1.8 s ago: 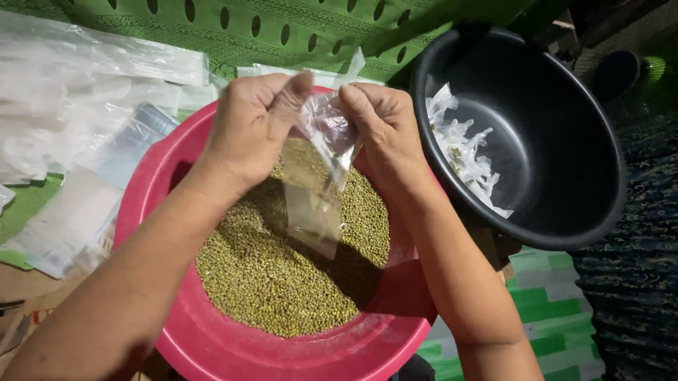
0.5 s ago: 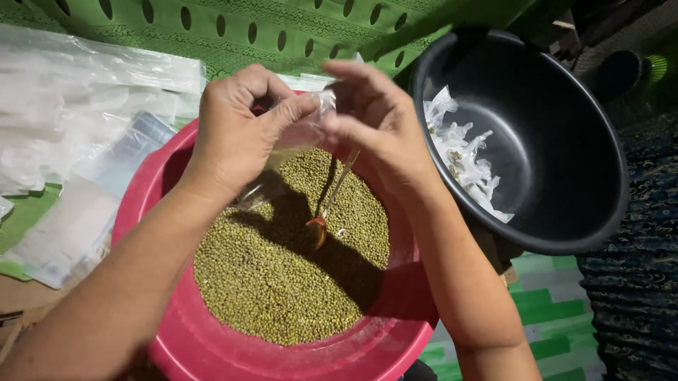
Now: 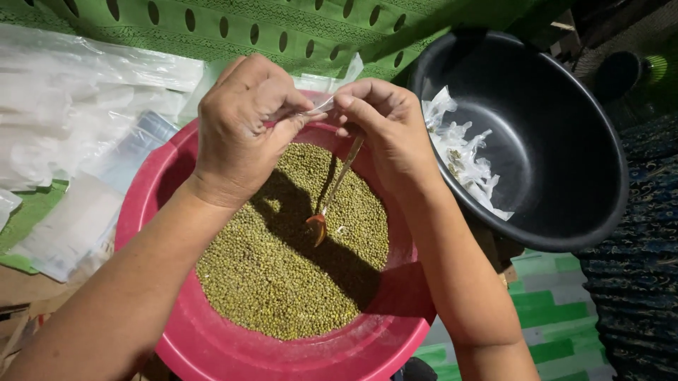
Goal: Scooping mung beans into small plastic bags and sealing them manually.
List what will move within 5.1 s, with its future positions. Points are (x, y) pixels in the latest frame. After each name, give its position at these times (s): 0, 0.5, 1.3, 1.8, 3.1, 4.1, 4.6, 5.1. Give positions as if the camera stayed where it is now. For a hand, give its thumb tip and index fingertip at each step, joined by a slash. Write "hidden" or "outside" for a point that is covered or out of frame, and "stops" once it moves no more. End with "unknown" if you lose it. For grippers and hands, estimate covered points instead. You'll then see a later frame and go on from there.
long gold spoon: (336, 185) (336, 185) (336, 185) (336, 185) (336, 185) (339, 180) (322, 187) (330, 181)
small clear plastic bag: (318, 109) (312, 175) (318, 117) (322, 112) (302, 110) (291, 177) (283, 166) (286, 171)
left hand: (321, 108)/(302, 105) (316, 115)/(316, 112) (312, 99)/(297, 81) (307, 97)/(295, 74) (288, 111)/(288, 95) (286, 140)/(296, 142) (279, 128)/(278, 131) (279, 137)/(284, 145)
right hand: (334, 102)/(332, 105) (329, 108)/(329, 113) (328, 102)/(325, 101) (335, 105)/(337, 102) (313, 129)/(314, 126) (361, 116)/(348, 120) (323, 147)/(320, 154) (345, 134)/(339, 106)

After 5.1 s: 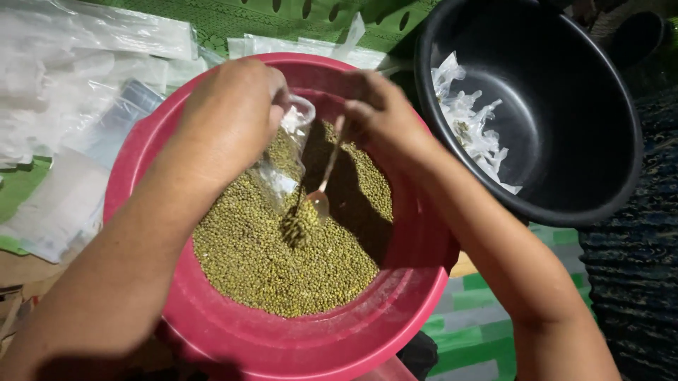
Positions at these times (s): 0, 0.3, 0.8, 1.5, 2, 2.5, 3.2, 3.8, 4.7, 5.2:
long gold spoon: (333, 159) (384, 78) (367, 72) (375, 121) (389, 85) (308, 195) stops
small clear plastic bag: (286, 148) (281, 163) (286, 160) (287, 155) (291, 151) (297, 155) (365, 73) (354, 113) (364, 87) (385, 66)
left hand: (278, 111)/(283, 119) (289, 128)/(298, 123) (288, 130)/(306, 122) (287, 130)/(299, 130) (285, 131)/(304, 126) (307, 119)/(329, 102) (337, 122)/(325, 147) (302, 185)/(320, 113) (353, 107)/(356, 124) (362, 96)/(364, 126)
right hand: (348, 107)/(341, 77) (421, 36)/(421, 15) (428, 23)/(440, 31) (415, 72)/(417, 69) (457, 35)/(464, 38) (337, 158)/(327, 127) (424, 1)/(448, 30) (405, 83)/(439, 69) outside (379, 99)/(325, 70)

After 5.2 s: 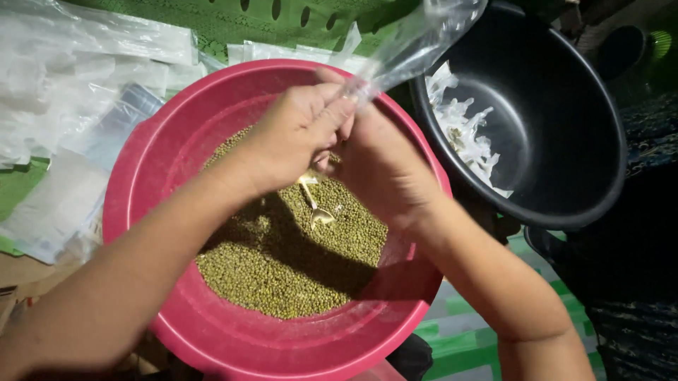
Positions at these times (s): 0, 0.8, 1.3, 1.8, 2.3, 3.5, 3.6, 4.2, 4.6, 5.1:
small clear plastic bag: (376, 76) (395, 116) (353, 103) (356, 138) (328, 132) (312, 72) (305, 62) (313, 74) (308, 88) (313, 78)
left hand: (354, 104)/(357, 134) (362, 136)/(345, 164) (346, 149)/(328, 168) (341, 140)/(312, 159) (326, 102)/(317, 107) (315, 76)/(314, 71) (307, 68)/(308, 64) (307, 77)/(307, 75) (319, 78)/(325, 72) (315, 96)/(296, 58)
right hand: (370, 107)/(319, 80) outside (353, 133)/(340, 83) (386, 152)/(392, 154) (364, 184)/(345, 199) (362, 45)/(365, 80) (351, 50)/(349, 66) (313, 88)/(318, 89) (326, 76)/(318, 70) (355, 66)/(348, 66)

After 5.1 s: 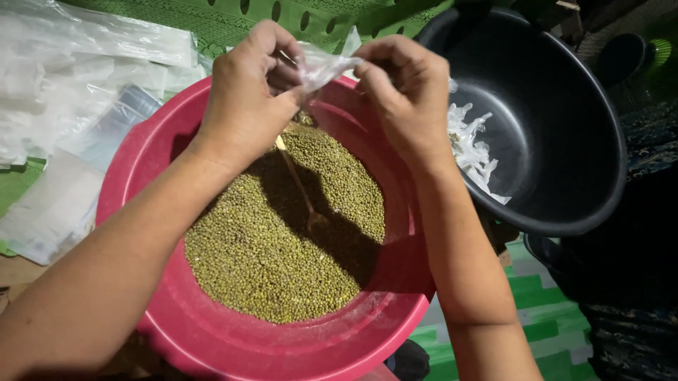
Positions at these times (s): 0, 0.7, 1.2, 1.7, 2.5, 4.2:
long gold spoon: (297, 180) (297, 180) (297, 180) (297, 180) (297, 180) (292, 145)
left hand: (317, 94)/(299, 56) (311, 76)/(299, 29) (139, 95)/(154, 78) (118, 113)/(112, 105) (101, 36)/(72, 17) outside
right hand: (358, 65)/(350, 65) (416, 57)/(407, 43) (308, 125)/(313, 108) (312, 127)/(311, 111) (302, 139)/(294, 141) (282, 128)/(282, 138)

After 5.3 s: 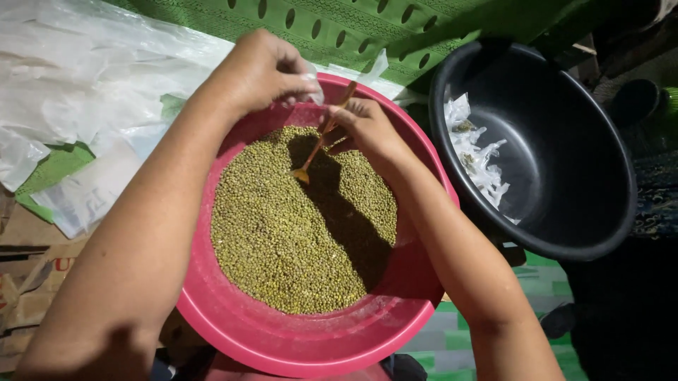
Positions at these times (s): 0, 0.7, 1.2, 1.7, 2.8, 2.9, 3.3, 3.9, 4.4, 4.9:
long gold spoon: (323, 135) (440, 86) (478, 85) (477, 85) (338, 158) (359, 144) (415, 91) (449, 96) (348, 205) (348, 205)
small clear plastic bag: (311, 87) (349, 97) (356, 106) (349, 91) (328, 109) (328, 109) (326, 104) (331, 96) (350, 112) (357, 134)
left hand: (314, 82)/(302, 86) (343, 122)/(340, 130) (351, 121)/(340, 143) (343, 111)/(340, 134) (310, 122)/(295, 141) (307, 118)/(297, 142) (316, 117)/(299, 126) (306, 106)/(302, 125) (338, 103)/(305, 136) (376, 77)/(399, 120)
right hand: (330, 109)/(322, 124) (504, 49)/(485, 59) (559, 54)/(533, 68) (553, 56)/(526, 71) (339, 121)/(340, 128) (375, 97)/(374, 102) (461, 56)/(455, 68) (507, 105)/(485, 98) (349, 131)/(354, 102) (380, 101)/(388, 99)

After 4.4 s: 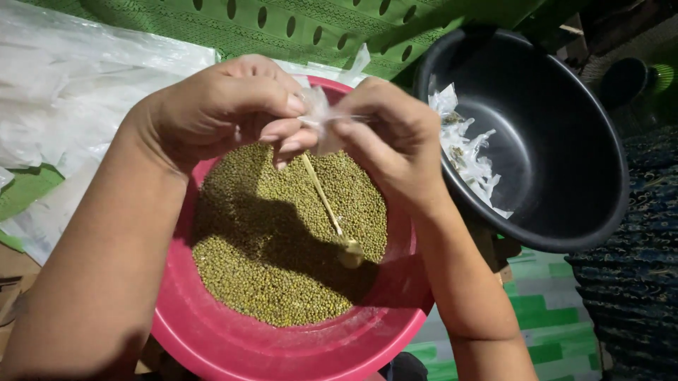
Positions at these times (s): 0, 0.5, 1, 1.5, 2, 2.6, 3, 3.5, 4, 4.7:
small clear plastic bag: (318, 116) (328, 139) (361, 93) (338, 95) (311, 82) (320, 142) (309, 115) (318, 86) (330, 100) (361, 74)
left hand: (303, 108)/(269, 146) (337, 80)/(373, 121) (349, 109)/(331, 136) (309, 106)/(297, 133) (276, 73)/(270, 107) (327, 111)/(333, 93) (319, 105)/(330, 88) (319, 81)/(325, 83) (339, 87)/(341, 93) (339, 113)/(331, 82)
right hand: (320, 136)/(323, 105) (353, 101)/(361, 99) (465, 44)/(464, 55) (362, 104)/(388, 16) (337, 98)/(333, 111) (328, 129)/(325, 117) (344, 93)/(346, 88) (317, 111)/(328, 101) (347, 88)/(354, 88) (414, 65)/(415, 74)

